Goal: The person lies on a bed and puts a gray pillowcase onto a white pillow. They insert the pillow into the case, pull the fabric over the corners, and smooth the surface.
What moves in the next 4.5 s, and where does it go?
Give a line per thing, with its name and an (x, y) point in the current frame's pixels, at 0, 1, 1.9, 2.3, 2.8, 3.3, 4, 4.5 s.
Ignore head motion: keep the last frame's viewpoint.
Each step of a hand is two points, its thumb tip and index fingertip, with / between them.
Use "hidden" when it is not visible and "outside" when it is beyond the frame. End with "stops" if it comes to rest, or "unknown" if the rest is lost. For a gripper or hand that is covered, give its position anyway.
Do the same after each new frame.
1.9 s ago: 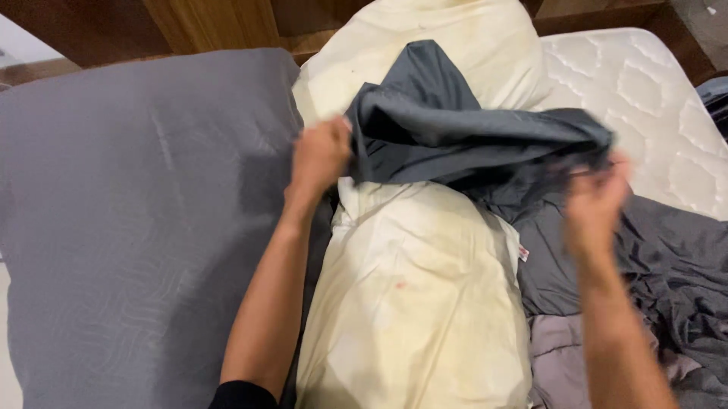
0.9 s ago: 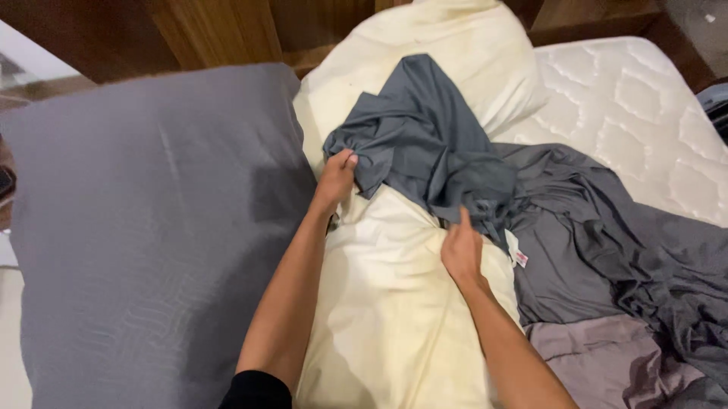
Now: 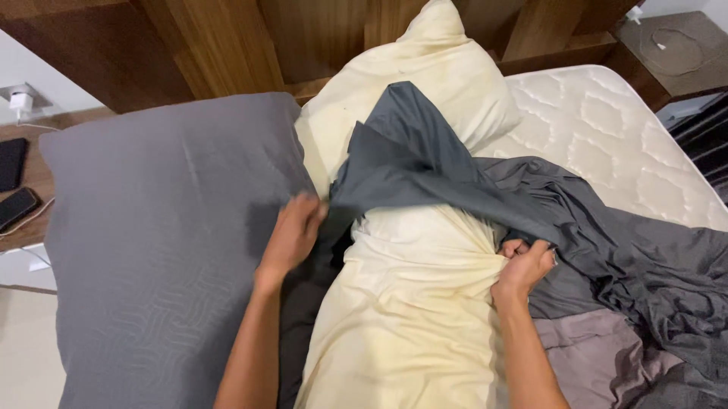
blue-gray pillowcase: (415, 165) (420, 199) (419, 202) (419, 183) (454, 221) (442, 234) (496, 290) (495, 291)
yellowed white pillow: (404, 304) (451, 352) (419, 362) (424, 346) outside outside outside outside
left hand: (323, 214)/(324, 212) (421, 323)/(438, 310) (410, 308)/(417, 294) (395, 307)/(375, 279) (424, 370)/(419, 358) (403, 391)/(397, 381) outside (434, 404)/(424, 391)
right hand: (545, 236)/(529, 239) (605, 162)/(611, 144) (509, 331)/(516, 323) (509, 334)/(508, 330) outside outside outside (558, 389)/(560, 388)

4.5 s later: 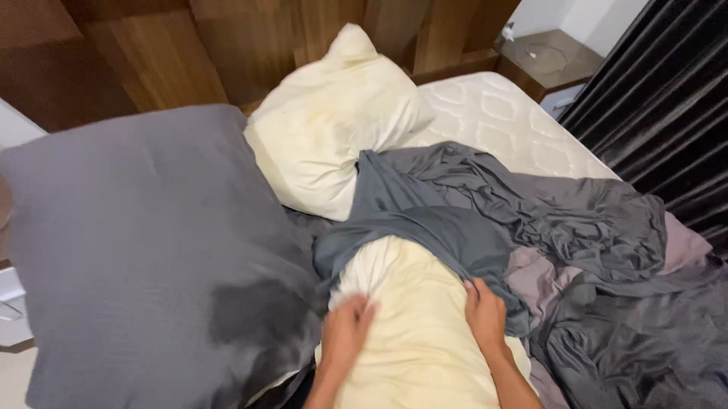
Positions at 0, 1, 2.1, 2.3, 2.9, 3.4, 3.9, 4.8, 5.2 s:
blue-gray pillowcase: (412, 223) (420, 243) (409, 250) (416, 251) (426, 259) (424, 260) (419, 280) (419, 272) (422, 274)
yellowed white pillow: (415, 332) (424, 349) (429, 358) (422, 358) (432, 363) (427, 366) (429, 387) (427, 379) (426, 381)
left hand: (373, 303)/(365, 299) (423, 302)/(418, 282) (421, 322)/(405, 311) (423, 310)/(422, 292) (416, 322)/(408, 314) (412, 322)/(412, 302) (392, 370)/(389, 348) (421, 309)/(417, 313) (419, 311)/(406, 317)
right hand: (469, 282)/(472, 284) (454, 316)/(463, 321) (500, 304)/(500, 304) (507, 327)/(502, 322) (471, 293)/(473, 286) (477, 310)/(481, 321) (470, 328)/(477, 323) (474, 322)/(476, 330) (479, 332)/(482, 342)

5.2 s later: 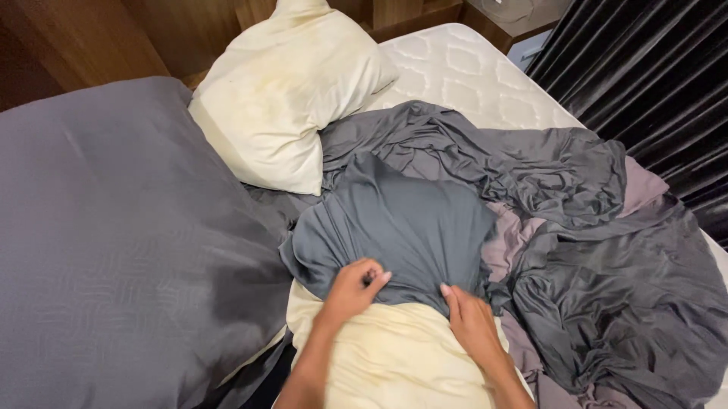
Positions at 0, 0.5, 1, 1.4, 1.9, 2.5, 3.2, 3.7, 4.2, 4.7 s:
yellowed white pillow: (396, 339) (397, 335) (399, 334) (400, 333) (399, 332) (400, 320) (405, 311) stops
left hand: (386, 273)/(374, 279) (353, 290)/(346, 299) (375, 264)/(367, 245) (372, 251)/(369, 253) (383, 260)/(373, 259) (429, 250)/(433, 238) (429, 251)/(426, 249) (428, 246)/(425, 243) stops
right hand: (447, 288)/(451, 298) (440, 254)/(457, 239) (448, 265)/(451, 262) (451, 268)/(453, 267) (440, 269)/(443, 268) (440, 268)/(436, 269) (509, 193)/(503, 194) (505, 173)/(499, 168) (500, 201)/(496, 208) (522, 178)/(521, 190)

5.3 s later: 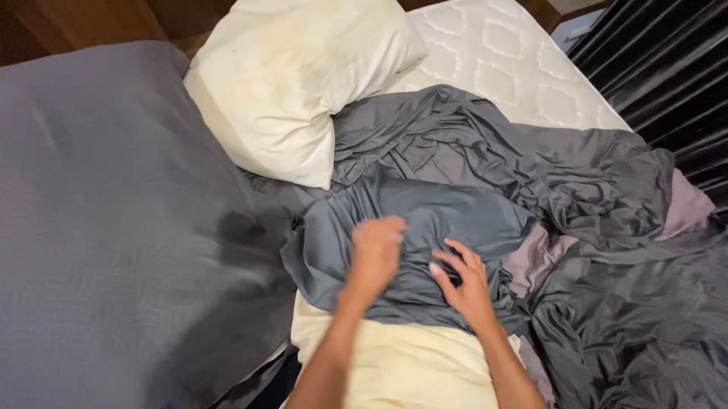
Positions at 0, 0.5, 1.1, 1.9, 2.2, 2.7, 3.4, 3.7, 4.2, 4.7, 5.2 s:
blue-gray pillowcase: (409, 248) (414, 246) (432, 269) (450, 265) (451, 272) (439, 275) (422, 281) (417, 281) (403, 269) (399, 274) (405, 251)
yellowed white pillow: (404, 350) (399, 352) (411, 397) (420, 385) (418, 386) (424, 400) (416, 398) (411, 401) (402, 391) (406, 385) (410, 359)
left hand: (394, 242)/(400, 234) (340, 258)/(340, 262) (425, 368)/(418, 356) (405, 303)/(419, 278) (389, 314)/(393, 299) (394, 283)/(385, 273) (339, 315)/(332, 307) (363, 302)/(362, 293) (358, 308)/(353, 288) (366, 318)/(359, 321) (355, 251)/(344, 223)
right hand: (441, 264)/(445, 249) (462, 285)/(464, 284) (376, 287)/(392, 263) (401, 260)/(397, 252) (407, 298)/(406, 295) (388, 323)/(390, 320) (416, 299)/(419, 288) (406, 312)/(418, 310) (393, 309)/(396, 298) (440, 271)/(436, 253) (447, 261)/(449, 255)

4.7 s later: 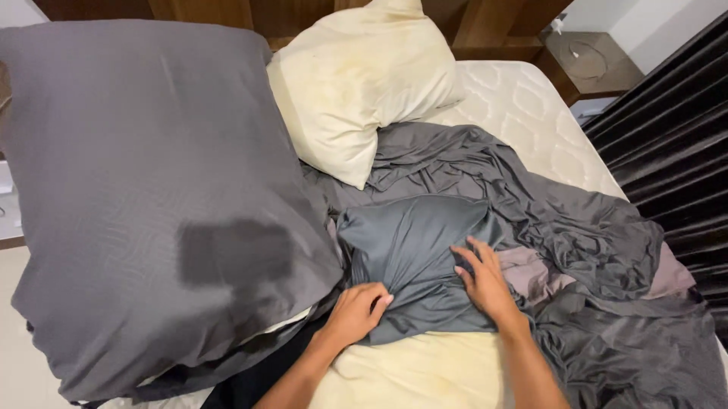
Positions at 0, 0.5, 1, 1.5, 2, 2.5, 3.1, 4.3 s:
blue-gray pillowcase: (423, 267) (427, 254) (443, 254) (438, 254) (439, 247) (446, 256) (448, 258) (435, 256)
yellowed white pillow: (415, 364) (417, 349) (416, 346) (416, 342) (416, 335) (421, 344) (425, 348) (424, 353)
left hand: (390, 298)/(382, 301) (385, 244)/(381, 218) (385, 222)/(366, 200) (403, 259)/(388, 266) (389, 203)/(374, 212) (384, 249)/(371, 243) (369, 272)/(359, 274) (382, 257)/(377, 253)
right hand: (458, 272)/(457, 256) (461, 270)/(463, 266) (452, 282)/(452, 285) (440, 259)/(451, 246) (417, 264)/(421, 259) (418, 275)/(407, 261) (410, 276)/(405, 268) (412, 280)/(418, 285)

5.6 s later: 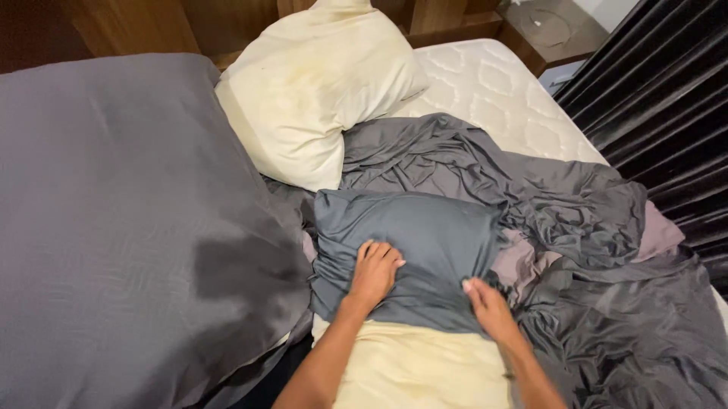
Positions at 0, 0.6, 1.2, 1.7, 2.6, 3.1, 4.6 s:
blue-gray pillowcase: (407, 257) (408, 258) (410, 257) (445, 241) (431, 38) (473, 86) (421, 267)
yellowed white pillow: (412, 354) (408, 359) (399, 365) (432, 379) (452, 255) (454, 264) (369, 355)
left hand: (404, 263)/(400, 259) (383, 296)/(375, 274) (356, 318)/(329, 329) (454, 338)/(439, 323) (413, 241)/(404, 223) (387, 226)/(384, 227) (385, 263)/(375, 259)
right hand: (466, 283)/(468, 289) (461, 316)/(461, 292) (445, 333)/(474, 312) (397, 288)/(406, 219) (542, 77)/(524, 27) (550, 105)/(526, 58) (454, 366)/(446, 352)

